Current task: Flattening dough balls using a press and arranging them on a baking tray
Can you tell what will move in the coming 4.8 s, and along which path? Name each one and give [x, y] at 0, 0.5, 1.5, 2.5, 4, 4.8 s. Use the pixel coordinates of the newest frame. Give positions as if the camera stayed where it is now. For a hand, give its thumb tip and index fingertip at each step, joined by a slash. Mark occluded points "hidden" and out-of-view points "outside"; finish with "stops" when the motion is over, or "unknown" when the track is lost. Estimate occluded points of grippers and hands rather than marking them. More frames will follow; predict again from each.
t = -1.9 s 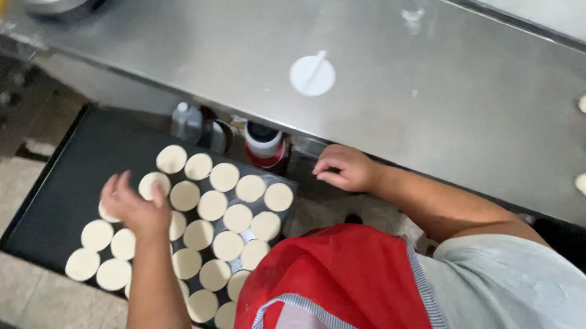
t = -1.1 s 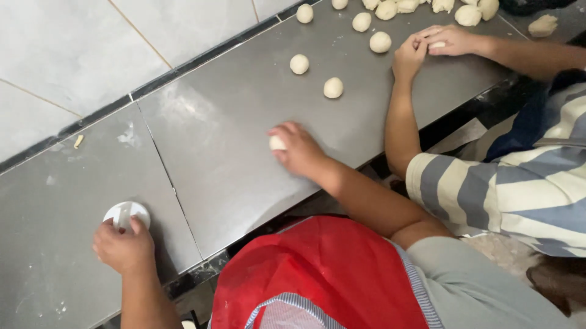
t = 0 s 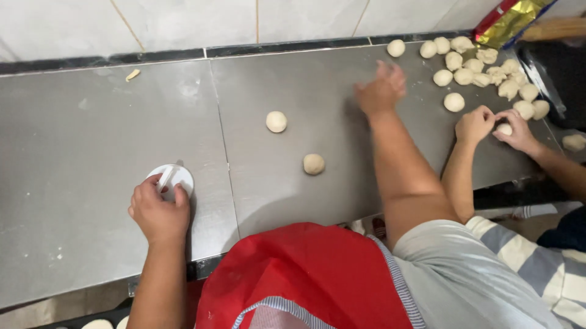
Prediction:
white plastic dough press: [171, 182] [210, 178] [313, 186] [323, 122] [308, 124] [311, 125]
dough piece: [353, 104] [314, 117] [313, 110] [313, 110] hidden hidden
left hand: [180, 189]/[161, 181] [219, 191]/[200, 173] [311, 173]/[311, 165] [310, 118]/[316, 119] [306, 126]/[302, 110] [307, 123]/[302, 113]
right hand: [358, 83]/[380, 63] [300, 141]/[310, 97] [309, 185]/[319, 176] [330, 137]/[347, 128] [311, 127]/[318, 117] [313, 125]/[319, 120]

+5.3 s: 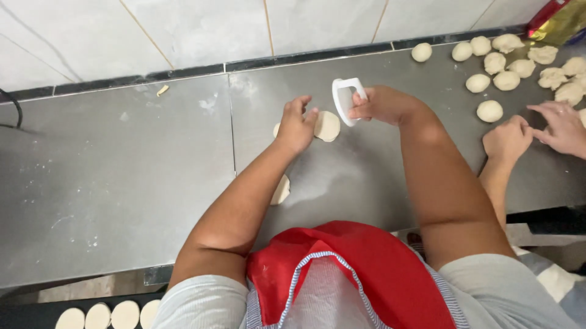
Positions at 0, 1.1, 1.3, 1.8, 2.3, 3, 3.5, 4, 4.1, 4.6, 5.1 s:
white plastic dough press: [347, 101] [290, 140] [290, 142] [287, 129] [306, 132] [323, 186] [320, 195] [382, 165] [374, 175] [330, 196] [329, 201]
dough piece: [277, 131] hidden hidden hidden hidden [316, 216] [318, 234] [331, 200] [330, 201] hidden hidden
left hand: [314, 109]/[307, 98] [288, 136]/[283, 130] [283, 137]/[282, 138] [282, 125]/[261, 104] [312, 165]/[289, 140] [299, 232]/[305, 209] [316, 259]/[305, 245] [331, 225]/[335, 206] [330, 206]/[325, 189] [324, 200]/[326, 189] [323, 187]/[320, 189]
right hand: [349, 116]/[366, 108] [288, 149]/[296, 135] [289, 155]/[297, 143] [290, 137]/[298, 128] [295, 140]/[317, 144] [320, 204]/[309, 196] [325, 208]/[309, 203] [371, 178]/[388, 182] [373, 190]/[391, 190] [333, 206]/[342, 194] [327, 215]/[337, 203]

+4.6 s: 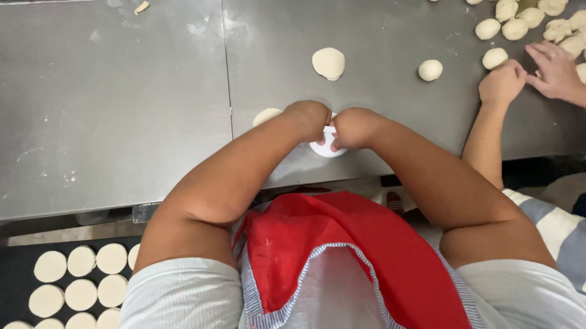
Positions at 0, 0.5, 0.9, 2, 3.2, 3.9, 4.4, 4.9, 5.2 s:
white plastic dough press: [328, 140] [325, 142] [325, 142] [356, 143] [324, 65] [321, 67] [326, 70] [360, 16] [384, 63]
dough piece: hidden hidden hidden [352, 153] [262, 74] stops
dough piece: [329, 63] [329, 63] [329, 63] [329, 63] hidden hidden hidden hidden [378, 70]
left hand: [321, 143]/[324, 133] [320, 132]/[316, 135] [324, 128]/[323, 120] [355, 158]/[348, 131] [320, 69]/[315, 55] [313, 60]/[315, 58] [315, 54]/[311, 54] [298, 30]/[294, 38] [374, 55]/[377, 30]
right hand: [330, 149]/[339, 138] [323, 160]/[333, 149] [324, 152]/[335, 141] [352, 129]/[347, 130] [326, 79]/[336, 66] [322, 75]/[328, 71] [318, 80]/[323, 66] [357, 36]/[378, 25] [383, 61]/[375, 58]

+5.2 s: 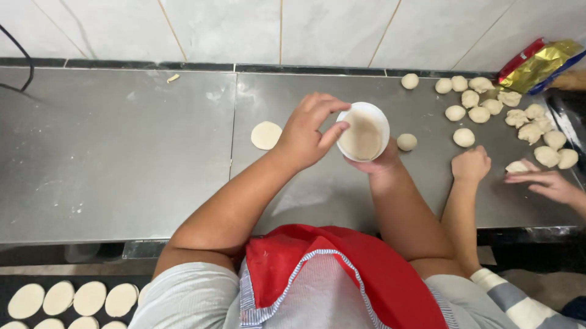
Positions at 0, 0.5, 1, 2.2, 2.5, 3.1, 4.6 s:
white plastic dough press: [364, 130] [338, 156] [332, 147] [320, 162] stops
dough piece: [266, 135] [266, 135] [266, 135] [266, 135] [266, 135] [278, 133] outside
dough piece: [362, 135] [339, 171] [275, 205] [140, 304] [145, 306] [167, 295] outside
left hand: [347, 122]/[349, 104] [334, 174]/[327, 158] [280, 205]/[264, 183] [138, 307]/[139, 295] [144, 287]/[159, 265] [165, 289]/[157, 277] outside
right hand: [366, 128]/[360, 125] [334, 144]/[332, 147] [330, 149]/[335, 136] [160, 311]/[159, 287] [149, 308]/[154, 303] [271, 137]/[281, 115] outside

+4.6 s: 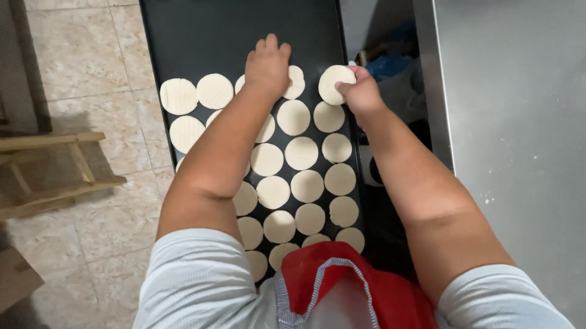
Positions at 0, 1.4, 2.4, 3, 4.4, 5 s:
dough piece: outside outside [358, 221] [309, 41] hidden hidden
dough piece: [336, 84] hidden [313, 74] [313, 74] hidden hidden
left hand: [289, 82]/[284, 53] outside [383, 272]/[382, 255] [324, 38]/[319, 27] outside outside
right hand: [338, 84]/[342, 70] outside [437, 314]/[460, 293] [448, 296]/[454, 298] outside outside

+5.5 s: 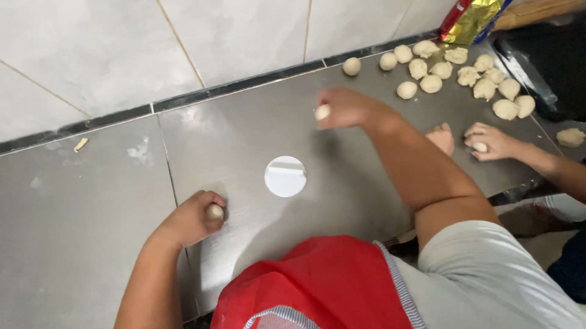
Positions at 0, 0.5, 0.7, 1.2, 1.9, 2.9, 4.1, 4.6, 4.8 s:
dough ball: [214, 212] [220, 240] [219, 235] [219, 233] [219, 239] [218, 240] [216, 245] [217, 235] [216, 233]
dough ball: [322, 112] [203, 184] stops
dough ball: [352, 67] [352, 67] [311, 86] [201, 137] stops
dough ball: [407, 90] [407, 90] [407, 90] [407, 90] [407, 90] [422, 94] [274, 110] [276, 103] [276, 103]
dough ball: [430, 84] [430, 84] [430, 84] [430, 84] [430, 84] [421, 78] [230, 127] stops
left hand: [222, 226]/[222, 208] [227, 247]/[225, 228] [235, 240]/[222, 220] [230, 230]/[226, 218] [230, 235]/[224, 225] [227, 234]/[221, 229] [224, 239]/[219, 233] [225, 231]/[220, 223] [226, 229]/[220, 221]
right hand: [319, 123]/[319, 111] [238, 133]/[232, 104] [322, 66]/[348, 50] [209, 149]/[192, 130] [381, 68]/[411, 48] [409, 87]/[434, 77] [272, 122]/[273, 100] [402, 64]/[419, 51] [405, 57]/[415, 48]

